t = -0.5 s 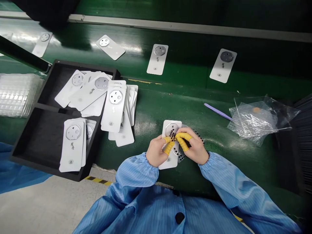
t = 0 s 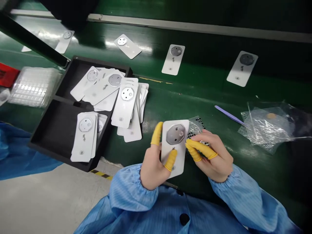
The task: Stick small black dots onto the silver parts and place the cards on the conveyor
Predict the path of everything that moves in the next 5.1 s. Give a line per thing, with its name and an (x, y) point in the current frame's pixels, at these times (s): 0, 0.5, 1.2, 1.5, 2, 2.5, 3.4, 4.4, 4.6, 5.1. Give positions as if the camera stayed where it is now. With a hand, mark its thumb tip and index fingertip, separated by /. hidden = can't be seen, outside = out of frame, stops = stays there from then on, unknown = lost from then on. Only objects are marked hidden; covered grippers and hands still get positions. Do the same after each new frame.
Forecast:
white card with round silver part: (175, 148) (188, 151) (190, 151) (189, 150) (188, 153) (161, 125) (123, 104) (125, 102) stops
white card with round silver part: (242, 68) (242, 68) (242, 68) (242, 68) (242, 68) (242, 68) (280, 65) (189, 151) stops
clear sheet of black dot stickers: (196, 130) (196, 130) (196, 130) (196, 130) (196, 130) (196, 130) (196, 130) (202, 134) (204, 131) (200, 131)
left hand: (179, 155)/(168, 127) (188, 159)/(185, 136) (192, 162)/(189, 137) (192, 159)/(189, 136) (190, 153)/(182, 128) (157, 126)/(151, 108) (140, 113)/(127, 98) (194, 143)/(190, 141) (195, 146)/(192, 144) (192, 147)/(192, 142)
right hand: (191, 145)/(190, 144) (195, 154)/(189, 143) (193, 158)/(192, 145) (192, 160)/(189, 144) (193, 151)/(189, 134) (188, 134)/(187, 114) (277, 56)/(278, 57) (204, 132)/(201, 127) (196, 148)/(190, 145) (193, 149)/(191, 138)

